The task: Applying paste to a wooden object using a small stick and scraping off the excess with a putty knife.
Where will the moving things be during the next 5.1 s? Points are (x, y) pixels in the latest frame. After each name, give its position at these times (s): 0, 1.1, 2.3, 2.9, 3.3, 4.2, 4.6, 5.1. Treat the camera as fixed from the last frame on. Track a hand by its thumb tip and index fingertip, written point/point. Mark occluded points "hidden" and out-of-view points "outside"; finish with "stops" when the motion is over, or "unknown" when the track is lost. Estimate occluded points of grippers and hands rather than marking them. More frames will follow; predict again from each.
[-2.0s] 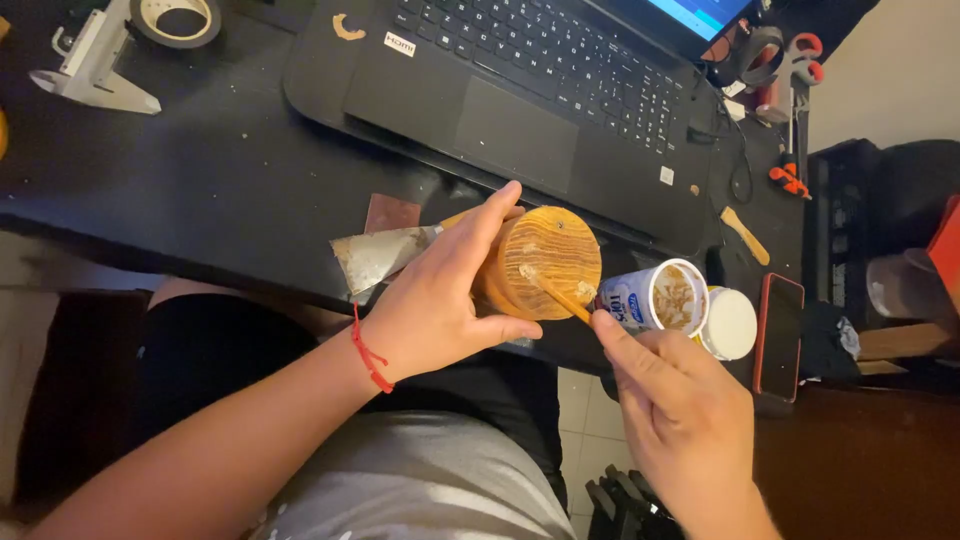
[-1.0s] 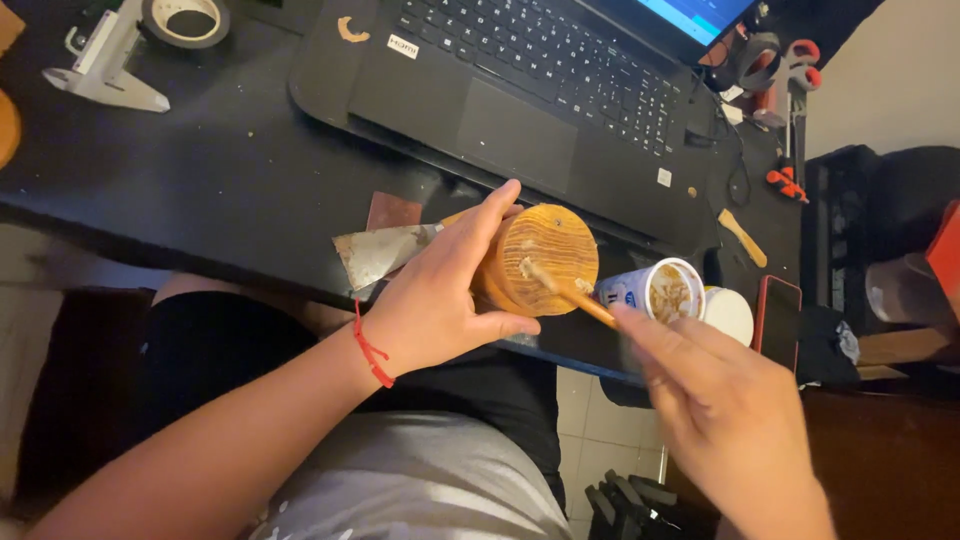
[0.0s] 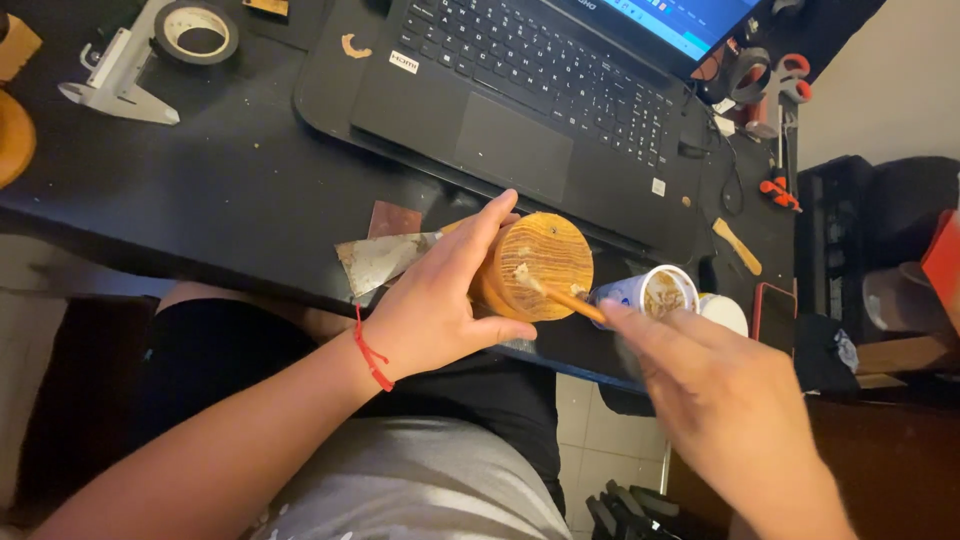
thin orange applicator stick: (574, 303) (587, 315) (594, 258) (594, 258) (601, 258) (609, 257) stops
right hand: (652, 355)/(609, 309) (651, 367)/(622, 327) (640, 295)/(615, 267) (634, 292)/(622, 265) (639, 283)/(629, 270) (659, 291)/(643, 273) (650, 303)/(631, 272) (679, 304)/(644, 273)

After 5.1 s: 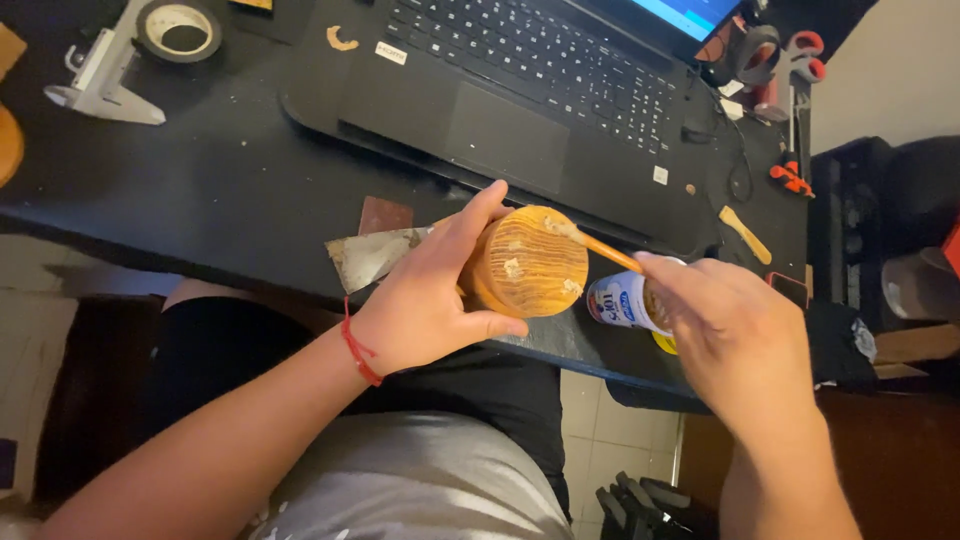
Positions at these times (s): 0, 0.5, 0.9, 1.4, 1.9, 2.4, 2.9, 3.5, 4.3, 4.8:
round wooden container: (528, 262) (530, 262) (530, 262) (530, 264) (531, 264) (529, 283) (533, 288) stops
thin orange applicator stick: (609, 252) (619, 245) (621, 240) (636, 240) (594, 250) (624, 291) (594, 345) stops
left hand: (522, 337)/(506, 188) (521, 335)/(506, 190) (519, 334)/(506, 192) (521, 335)/(507, 193) (520, 337)/(506, 192) (510, 354)/(517, 204) (518, 360)/(520, 204) stops
right hand: (681, 295)/(644, 264) (677, 287)/(652, 257) (676, 281)/(653, 251) (676, 277)/(661, 250) (632, 291)/(617, 264) (646, 348)/(639, 305) (620, 400)/(605, 351) (625, 401)/(611, 353) (641, 413)/(625, 365) (620, 402)/(610, 356)

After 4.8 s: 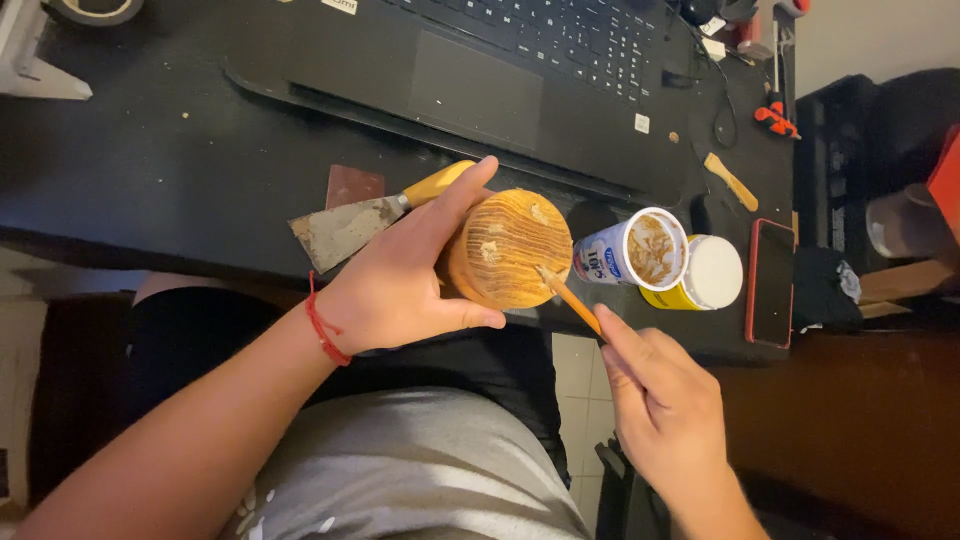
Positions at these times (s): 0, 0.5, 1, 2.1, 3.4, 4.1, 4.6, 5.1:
thin orange applicator stick: (578, 306) (587, 300) (586, 321) (569, 325) (598, 325) (572, 290) (580, 293) (582, 310)
left hand: (500, 327)/(491, 162) (500, 325)/(492, 161) (501, 324)/(496, 167) stops
right hand: (610, 357)/(598, 312) (621, 353)/(604, 308) (612, 364)/(602, 326) (581, 355)/(567, 318) (614, 368)/(607, 334) (619, 330)/(598, 308) (635, 329)/(608, 304) (640, 337)/(617, 316)

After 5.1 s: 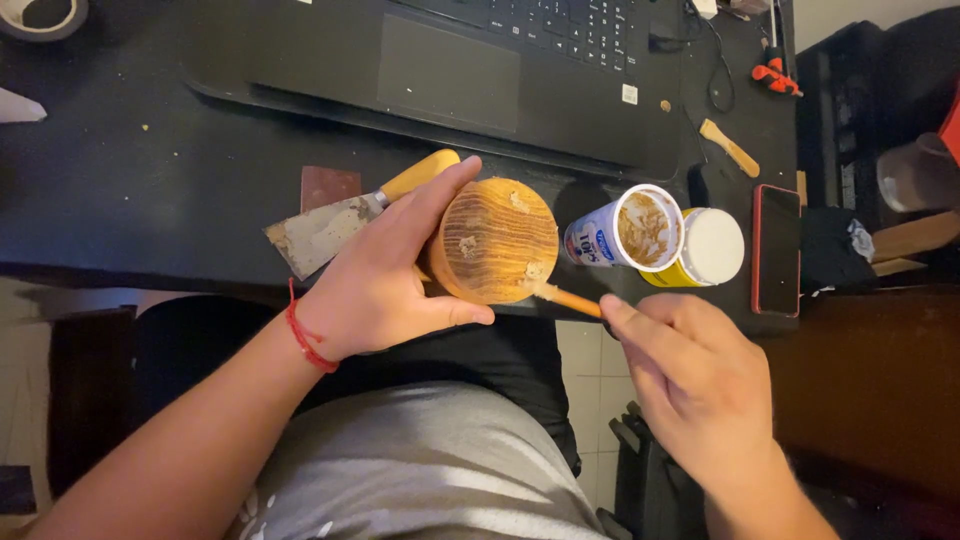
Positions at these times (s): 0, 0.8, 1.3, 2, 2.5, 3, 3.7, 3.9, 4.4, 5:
thin orange applicator stick: (573, 301) (600, 271) (586, 282) (585, 269) (596, 279) (601, 285) (635, 280) (620, 278) (578, 289) (578, 300)
right hand: (635, 326)/(608, 306) (643, 301)/(638, 283) (623, 307)/(617, 282) (621, 298)/(609, 271) (624, 309)/(618, 282) (625, 311)/(620, 286) (650, 305)/(638, 277) (646, 305)/(629, 275) (616, 318)/(602, 291) (628, 334)/(606, 308)

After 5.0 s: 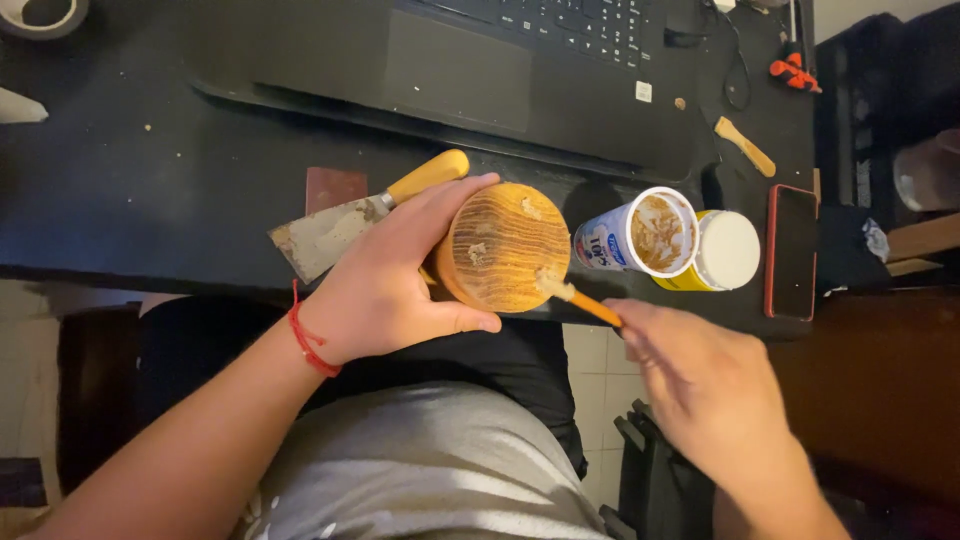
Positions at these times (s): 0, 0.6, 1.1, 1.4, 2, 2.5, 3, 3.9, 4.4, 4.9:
thin orange applicator stick: (588, 305) (623, 275) (570, 233) (566, 231) (542, 244) (551, 248) (538, 242) (527, 266) (527, 286) (525, 288)
right hand: (638, 340)/(616, 313) (670, 320)/(647, 286) (627, 289)/(599, 241) (633, 287)/(594, 237) (616, 299)/(566, 247) (617, 298)/(572, 251) (615, 295)/(569, 245) (611, 312)/(556, 272) (605, 328)/(562, 295) (602, 329)/(558, 296)

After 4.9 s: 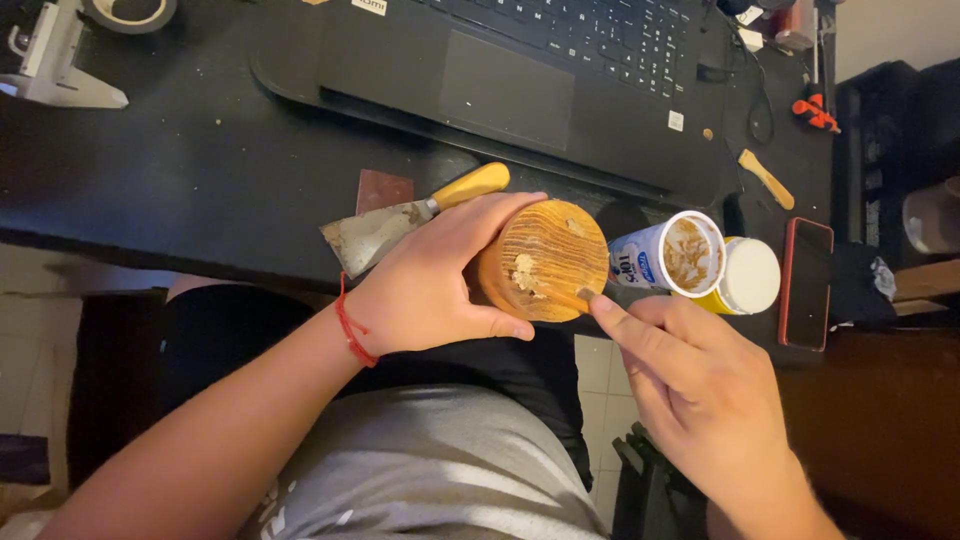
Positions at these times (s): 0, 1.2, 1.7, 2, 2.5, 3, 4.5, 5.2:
thin orange applicator stick: (562, 295) (628, 284) (577, 288) (583, 283) (595, 294) (585, 272) (636, 313) (628, 327)
right hand: (634, 339)/(596, 305) (663, 320)/(652, 289) (637, 319)/(612, 294) (648, 315)/(625, 299) (650, 324)/(641, 308) (635, 306)/(622, 279) (687, 343)/(684, 335) (679, 354)/(675, 354)

